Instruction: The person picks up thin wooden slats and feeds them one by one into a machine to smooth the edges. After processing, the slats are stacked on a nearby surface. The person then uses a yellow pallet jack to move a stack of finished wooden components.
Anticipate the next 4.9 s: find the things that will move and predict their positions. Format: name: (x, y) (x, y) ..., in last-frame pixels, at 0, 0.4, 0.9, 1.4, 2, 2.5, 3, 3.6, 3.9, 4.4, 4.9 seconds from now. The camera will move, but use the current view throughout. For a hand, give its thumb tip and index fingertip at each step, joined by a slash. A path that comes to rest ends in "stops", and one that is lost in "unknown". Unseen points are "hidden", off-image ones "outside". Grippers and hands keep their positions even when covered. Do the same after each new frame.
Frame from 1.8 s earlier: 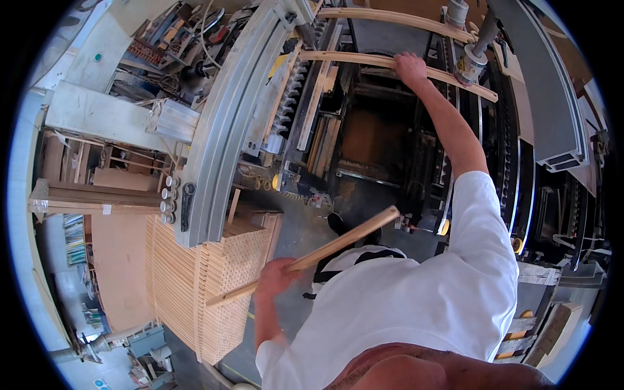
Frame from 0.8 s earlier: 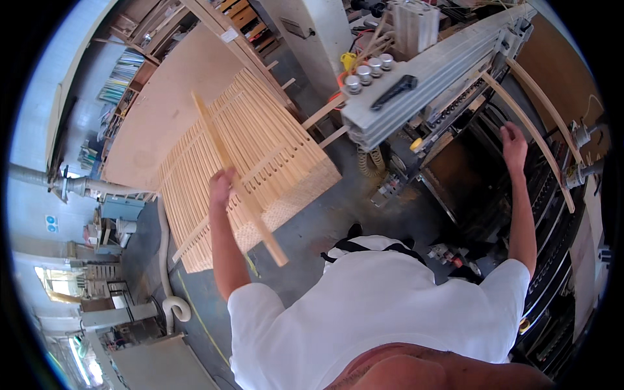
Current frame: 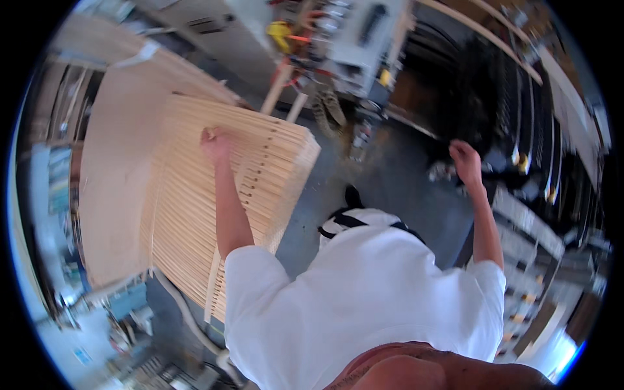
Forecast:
grooved wooden slat: (487, 34) (487, 34) (487, 34) (487, 34) (487, 46) (469, 127) (392, 159) (350, 202) (291, 233) (213, 212) (210, 134)
grooved wooden slat: hidden (485, 332) (464, 339) (506, 315) (556, 170) (510, 67) (487, 37) (483, 36) stops
left hand: (215, 128)/(211, 130) (365, 174)/(365, 169) (433, 194)/(433, 189) (461, 106)/(461, 99) (483, 53)/(484, 44) (474, 144)/(474, 130) (389, 173)/(379, 160) (347, 228)/(337, 214) (291, 272)/(281, 259) (211, 209)/(212, 205) (204, 127)/(205, 136)
right hand: (453, 149)/(452, 143) (479, 232)/(485, 225) (456, 341)/(462, 342) (494, 322)/(506, 318) (546, 199)/(556, 182) (498, 65)/(493, 53) (477, 35)/(477, 32) (475, 34)/(474, 29) (471, 25)/(474, 18) (469, 66)/(468, 60) (457, 147)/(457, 141)

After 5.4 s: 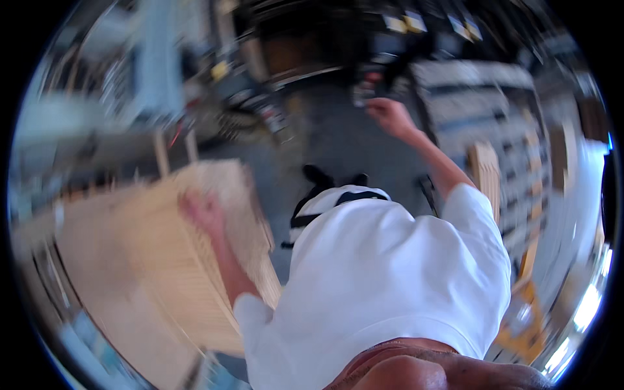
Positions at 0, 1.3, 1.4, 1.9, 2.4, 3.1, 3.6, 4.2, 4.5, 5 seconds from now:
grooved wooden slat: outside outside outside outside (335, 42) (275, 143) (274, 162) (226, 263) (193, 283) (159, 222)
grooved wooden slat: hidden (482, 220) (482, 221) (504, 175) outside outside outside outside stops
left hand: (213, 193)/(192, 190) (310, 4)/outside outside outside (353, 45)/(350, 33) (288, 150)/(276, 146) (287, 169)/(276, 165) (256, 285)/(250, 283) (192, 278)/(194, 276) (152, 217)/(161, 224)
right hand: (374, 113)/(370, 106) (476, 223)/(481, 221) (474, 223)/(480, 221) (504, 175)/(512, 160) outside outside outside outside (249, 34)/(246, 30) (335, 92)/(334, 87)

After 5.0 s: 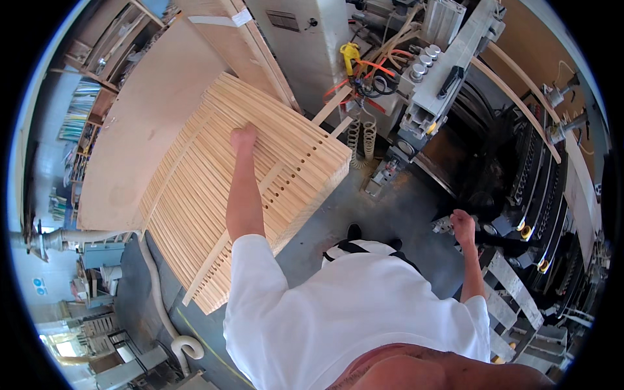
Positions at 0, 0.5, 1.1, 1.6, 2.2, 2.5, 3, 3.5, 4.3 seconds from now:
grooved wooden slat: (523, 104) (523, 104) (523, 104) (523, 104) (523, 104) (516, 95) (509, 143) (475, 184) (373, 223)
grooved wooden slat: hidden hidden hidden (424, 375) (432, 378) (480, 346) (543, 195) (512, 103) (507, 90)
left hand: (250, 124)/(247, 137) (328, 184)/(312, 159) (293, 161)/(279, 139) (426, 253)/(433, 238) (458, 183)/(461, 172) (495, 104)/(498, 87) (498, 156)/(502, 147) (446, 201)/(446, 185) (359, 240)/(350, 229)
right hand: (452, 215)/(453, 211) (440, 247)/(443, 243) (443, 329)/(448, 327) (416, 373)/(424, 374) (423, 378)/(428, 378) (473, 351)/(486, 346) (542, 211)/(546, 195) (499, 99)/(499, 93) (496, 87)/(499, 85)

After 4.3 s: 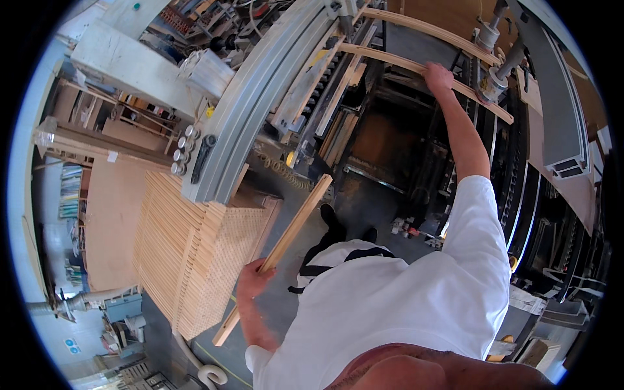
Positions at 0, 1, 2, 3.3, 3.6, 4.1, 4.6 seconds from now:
grooved wooden slat: (270, 261) (168, 251) hidden hidden hidden hidden hidden
grooved wooden slat: (433, 72) (419, 73) (419, 73) (419, 73) (424, 68) (379, 194) (316, 222)
grooved wooden slat: hidden hidden hidden (429, 351) (463, 303) (455, 120) (420, 68)
left hand: (273, 272)/(268, 263) (169, 235)/(171, 237) (276, 264)/(278, 256) (404, 101)/(402, 88) (417, 80)/(418, 65) (396, 216)/(400, 202) (319, 235)/(315, 220)
right hand: (424, 72)/(428, 68) (338, 206)/(339, 201) (396, 310)/(402, 306) (421, 359)/(432, 355) (456, 314)/(470, 303) (455, 127)/(450, 107) (418, 70)/(421, 67)

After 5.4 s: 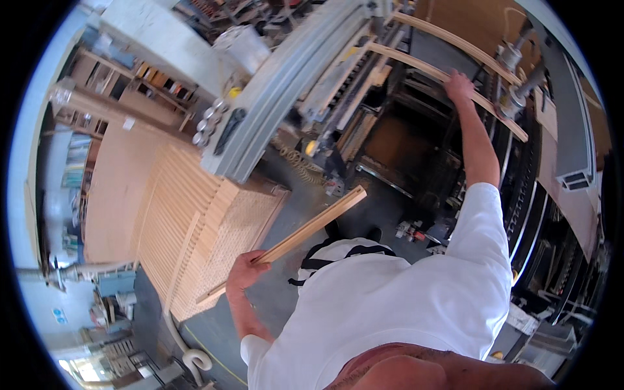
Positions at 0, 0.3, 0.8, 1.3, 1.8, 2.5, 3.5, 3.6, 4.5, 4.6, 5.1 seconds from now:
grooved wooden slat: (276, 252) (214, 270) (176, 220) (189, 186) hidden hidden hidden hidden hidden hidden hidden
grooved wooden slat: (454, 81) (462, 81) (462, 81) (462, 81) (462, 81) (462, 81) (437, 134) (421, 160) (311, 217) (295, 228) (240, 269)
grooved wooden slat: hidden hidden hidden hidden hidden (383, 388) (494, 195) (490, 167) (453, 81) (449, 80) (449, 78)
left hand: (269, 267)/(268, 254) (216, 288)/(214, 278) (176, 205)/(177, 211) (186, 177)/(185, 181) (303, 241)/(308, 235) (382, 256)/(385, 252) (445, 151)/(447, 140) (434, 180)/(438, 169) (315, 230)/(312, 217) (304, 236)/(299, 226) (247, 279)/(242, 270)
right hand: (450, 80)/(454, 74) (433, 78)/(440, 70) (332, 193)/(331, 188) (375, 250)/(379, 246) (410, 339)/(418, 339) outside (497, 220)/(503, 196) (491, 181)/(492, 155) (450, 81)/(453, 80) (447, 81)/(449, 80) (447, 74)/(454, 67)

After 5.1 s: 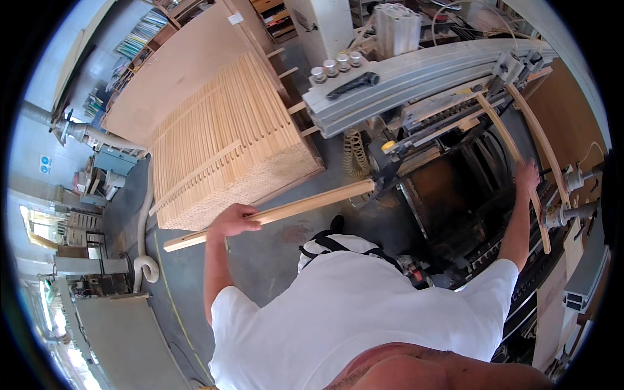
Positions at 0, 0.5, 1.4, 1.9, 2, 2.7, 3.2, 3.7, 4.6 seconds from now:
grooved wooden slat: (258, 217) (203, 150) hidden hidden hidden hidden hidden hidden hidden
grooved wooden slat: (522, 166) (526, 175) (526, 175) (526, 175) (526, 175) (526, 175) (523, 163) (464, 219) (357, 206)
grooved wooden slat: hidden hidden hidden hidden hidden (313, 377) (351, 379) (506, 272) (517, 158)
left hand: (258, 229)/(257, 219) (207, 146)/(208, 150) (265, 155)/(258, 133) (255, 148)/(253, 130) (265, 144)/(263, 127) (416, 231)/(425, 224) (515, 171)/(527, 159) (456, 238)/(467, 233) (342, 217)/(347, 205)
right hand: (522, 162)/(531, 159) (426, 168)/(431, 165) (376, 273)/(379, 270) (358, 344)/(365, 344) (346, 365)/(352, 370) (312, 375)/(317, 378) (352, 373)/(364, 379) (501, 273)/(518, 254) (508, 142)/(510, 140)

